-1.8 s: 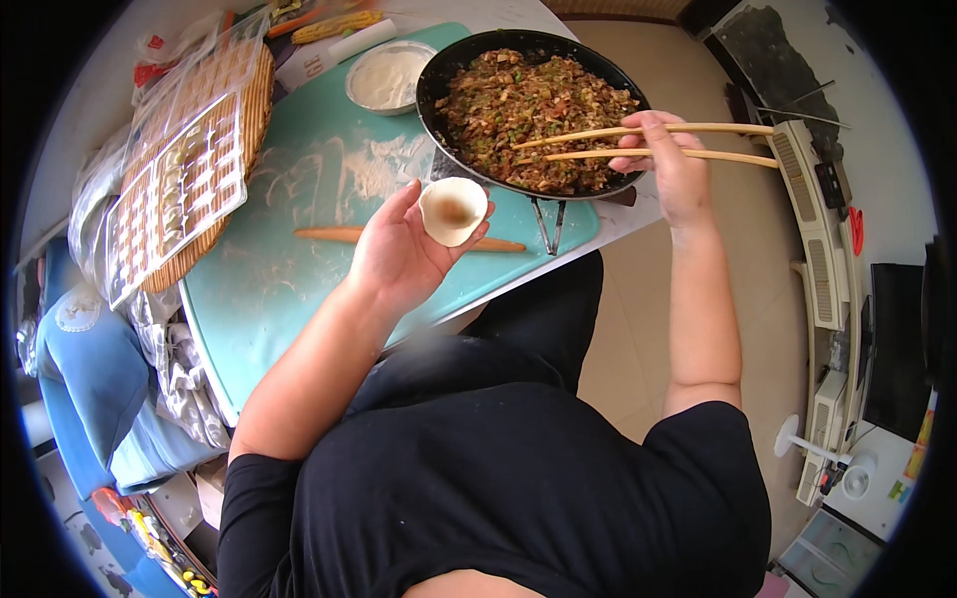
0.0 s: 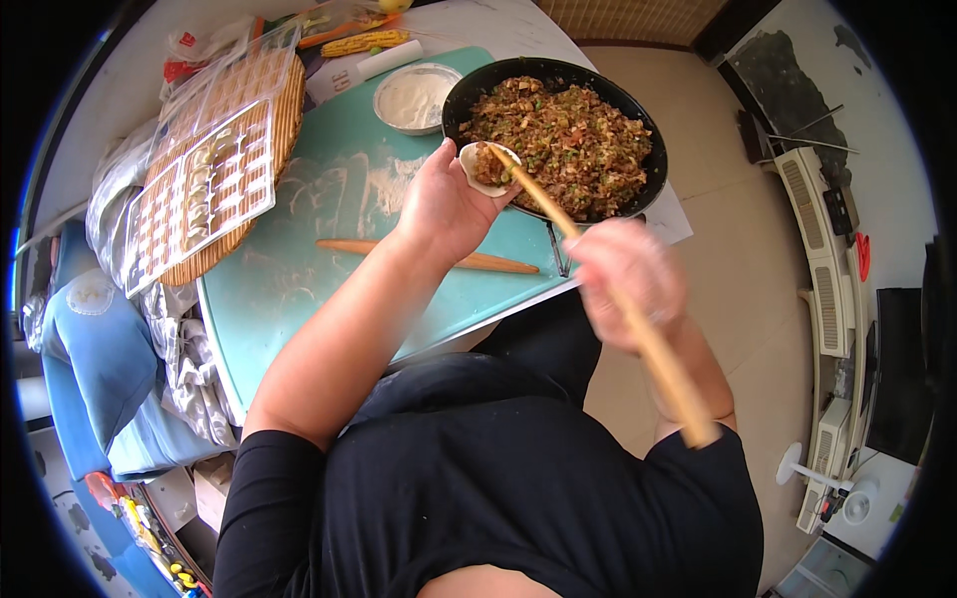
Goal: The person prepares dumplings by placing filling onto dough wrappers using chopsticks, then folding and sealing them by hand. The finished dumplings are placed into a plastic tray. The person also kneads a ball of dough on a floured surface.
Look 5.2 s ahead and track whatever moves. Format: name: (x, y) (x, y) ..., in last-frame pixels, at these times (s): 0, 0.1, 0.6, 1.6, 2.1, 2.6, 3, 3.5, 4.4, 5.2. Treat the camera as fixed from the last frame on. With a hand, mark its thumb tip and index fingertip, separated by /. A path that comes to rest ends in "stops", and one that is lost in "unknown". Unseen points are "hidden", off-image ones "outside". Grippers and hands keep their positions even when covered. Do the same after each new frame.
pair of long wooden chopsticks: (616, 290) (677, 219) (680, 199) (668, 196) (658, 188) (662, 201) (653, 197) (643, 197) (639, 191) (635, 197)
dumpling wrapper with filling: (487, 167) (498, 165) (504, 176) (521, 221) (509, 217) (502, 206) (500, 206) (499, 212) (494, 218) (489, 217)
left hand: (453, 140)/(504, 136) (461, 137)/(505, 132) (466, 145)/(516, 142) (476, 168)/(544, 189) (467, 173)/(529, 183) (454, 166)/(515, 171) (450, 165)/(513, 170) (448, 171)/(514, 177) (441, 175)/(509, 180) (437, 176)/(504, 182)
right hand: (576, 263)/(583, 239) (677, 203)/(662, 186) (723, 193)/(689, 185) (725, 162)/(695, 169) (727, 167)/(697, 169) (732, 194)/(697, 188) (715, 184)/(683, 182) (706, 181)/(675, 182) (704, 176)/(676, 176) (693, 171)/(661, 177)

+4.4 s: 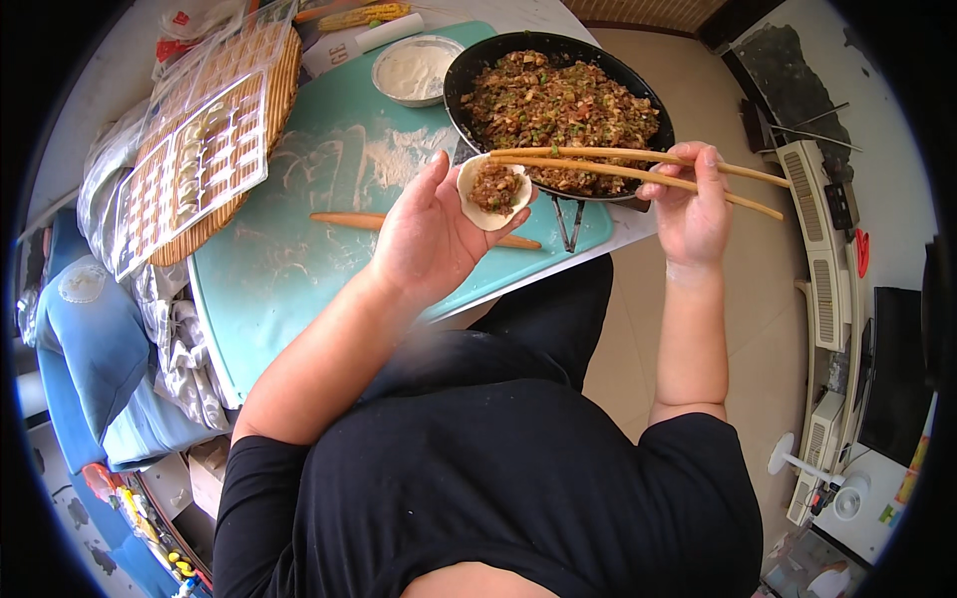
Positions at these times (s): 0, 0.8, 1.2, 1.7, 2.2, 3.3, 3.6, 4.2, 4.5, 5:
pair of long wooden chopsticks: (643, 166) (639, 172) (639, 168) (639, 179) (693, 166) (677, 204) (679, 199) (672, 190) (669, 179) (650, 207)
dumpling wrapper with filling: (493, 190) (488, 189) (484, 195) (484, 193) (481, 191) (478, 190) (484, 197) (491, 208) (488, 211) (429, 241)
left hand: (438, 146)/(509, 152) (434, 147)/(504, 154) (434, 152)/(502, 160) (426, 151)/(499, 157) (426, 149)/(497, 155) (417, 153)/(493, 157) (425, 157)/(499, 165) (433, 162)/(510, 176) (434, 164)/(508, 181) (382, 210)/(447, 212)
right hand: (710, 153)/(681, 152) (699, 148)/(666, 152) (707, 143)/(674, 144) (704, 157)/(673, 158) (728, 153)/(696, 149) (731, 178)/(690, 176) (749, 166)/(707, 170) (729, 152)/(691, 160) (735, 142)/(701, 147) (647, 182)/(636, 196)

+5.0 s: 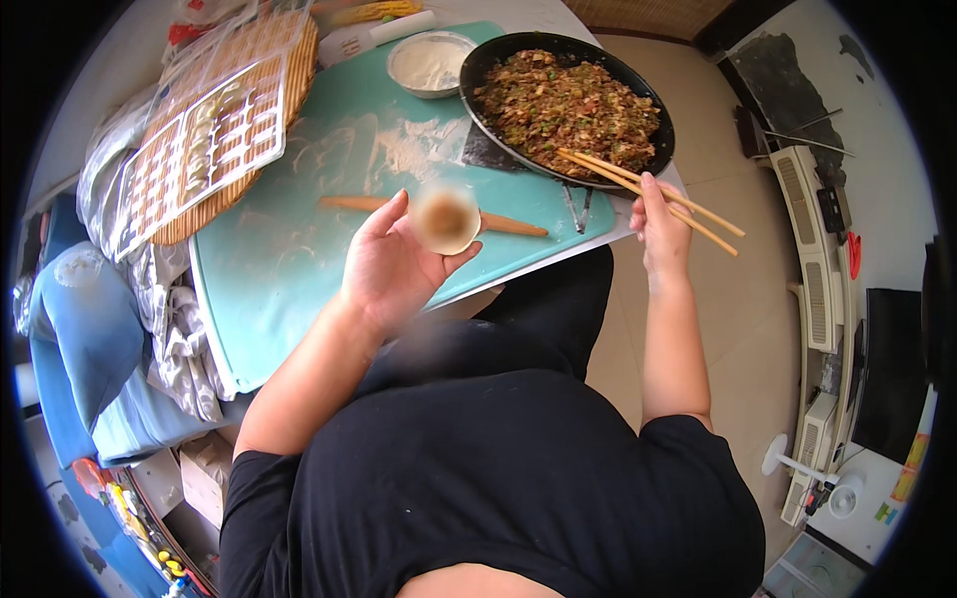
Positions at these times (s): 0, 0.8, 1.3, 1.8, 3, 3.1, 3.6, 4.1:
pair of long wooden chopsticks: (655, 193) (633, 207) stops
dumpling wrapper with filling: (446, 218) (346, 317) (319, 346) (310, 374) (313, 361) (314, 362) (311, 344) (310, 347)
left hand: (402, 186)/(463, 193) (319, 294)/(356, 279) (298, 336)/(324, 307) (340, 382)/(322, 328) (339, 367)/(315, 318) (334, 371)/(314, 320) (320, 369)/(298, 313) (331, 362)/(297, 323)
right hand: (651, 173)/(639, 187) (388, 344)/(360, 338) (334, 360)/(321, 358) (326, 366)/(311, 362) (328, 358)/(310, 353) (328, 353)/(314, 345) (348, 328)/(357, 312) (339, 358)/(347, 343)

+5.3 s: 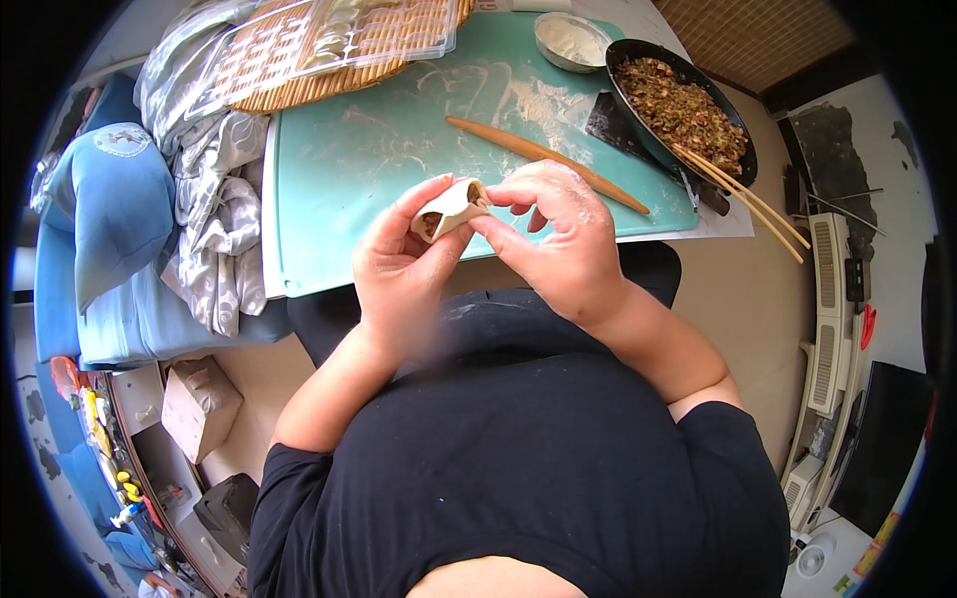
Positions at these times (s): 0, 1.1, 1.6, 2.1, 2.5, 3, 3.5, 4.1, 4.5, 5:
dumpling wrapper with filling: (452, 211) (460, 217) (469, 227) (473, 235) (475, 212) (491, 191) (497, 196) (496, 194) (495, 202) (489, 217)
left hand: (465, 230)/(449, 176) (480, 234)/(468, 183) (486, 244)/(477, 194) (497, 255)/(488, 197) (480, 231)/(469, 177) (470, 216)/(459, 192) (462, 206)/(455, 197) (479, 215)/(467, 182) (471, 206)/(471, 196) (460, 206)/(478, 181)
right hand: (487, 220)/(492, 199) (491, 214)/(485, 184) (487, 225)/(475, 194) (499, 227)/(489, 216) (502, 218)/(472, 165) (496, 211)/(483, 163) (491, 216)/(482, 171) (488, 214)/(484, 169) (484, 219)/(480, 174) (491, 227)/(474, 192)

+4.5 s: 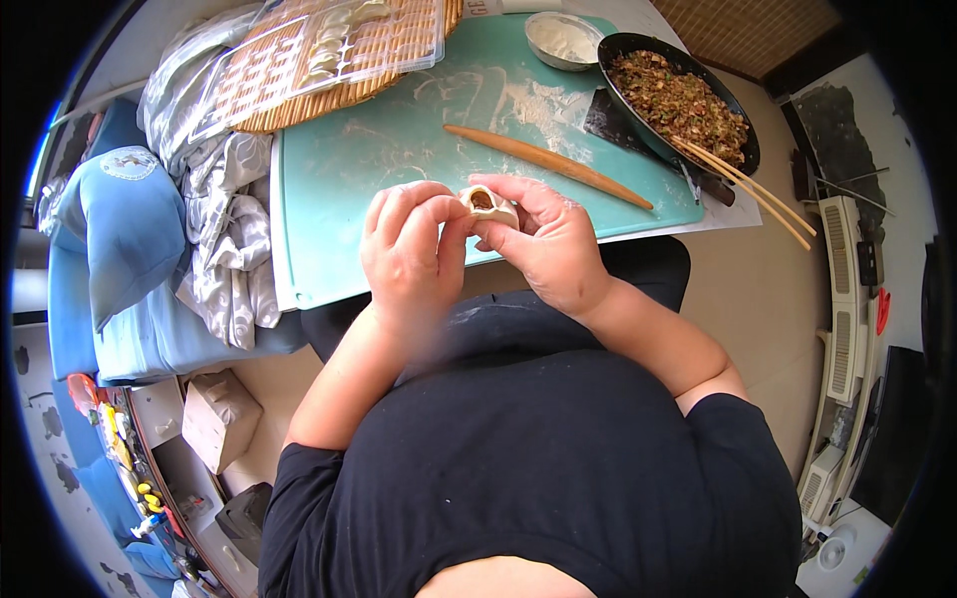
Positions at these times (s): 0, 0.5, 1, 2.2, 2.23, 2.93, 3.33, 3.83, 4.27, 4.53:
dumpling wrapper with filling: (489, 209) (483, 225) (488, 213) (495, 223) (495, 222) (496, 220) (485, 204) (476, 213) stops
left hand: (467, 215)/(464, 205) (455, 216)/(470, 190) (470, 231)/(465, 201) (471, 232)/(471, 208) (472, 232)/(472, 206) (479, 223)/(477, 199) (445, 220)/(440, 143) (465, 217)/(465, 159) (457, 207)/(462, 163) (456, 200)/(472, 177)
right hand: (479, 227)/(473, 182) (485, 234)/(469, 200) (487, 223)/(474, 190) (488, 237)/(474, 199) (488, 236)/(475, 198) (478, 231)/(470, 196) (492, 206)/(473, 178) (475, 217)/(459, 191) (476, 219)/(449, 195) (480, 211)/(455, 199)

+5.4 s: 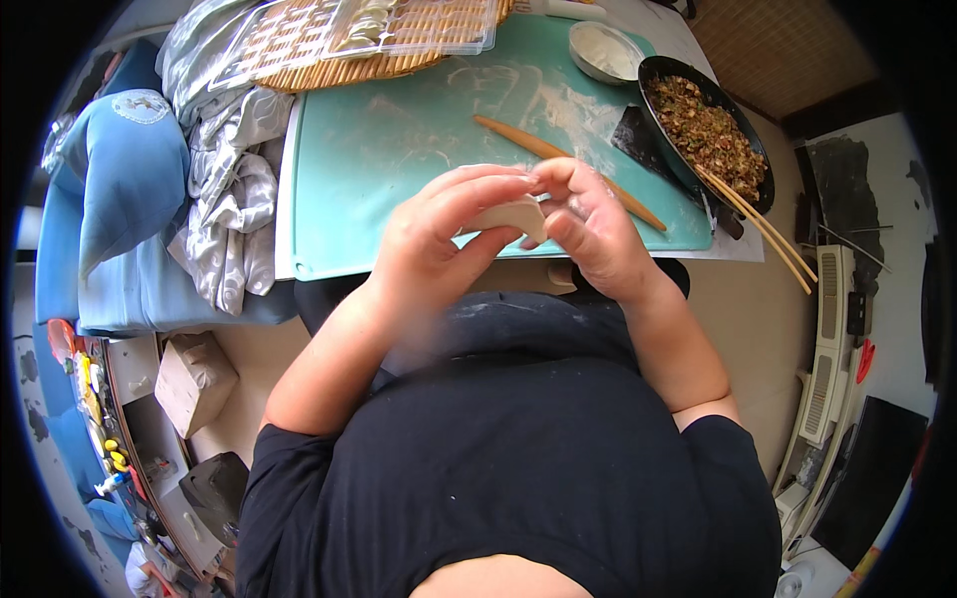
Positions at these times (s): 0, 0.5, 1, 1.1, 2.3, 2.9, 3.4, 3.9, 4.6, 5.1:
dumpling wrapper with filling: (508, 220) (536, 191) (533, 201) (534, 202) (531, 229) (534, 229) (528, 235) (526, 246) (533, 246) (535, 251)
left hand: (502, 231)/(521, 180) (484, 206)/(494, 188) (494, 226)/(499, 207) (497, 224)/(497, 207) (493, 236)/(509, 211) (493, 220)/(509, 203) (500, 232)/(504, 221) (505, 230)/(514, 217) (507, 226)/(514, 214) (507, 222)/(526, 207)
right hand: (533, 215)/(520, 187) (548, 194)/(515, 185) (532, 202)/(504, 201) (531, 202)/(503, 201) (529, 226)/(501, 225) (534, 217)/(504, 219) (532, 216)/(502, 219) (525, 226)/(499, 225) (529, 222)/(514, 239) (526, 235)/(506, 245)

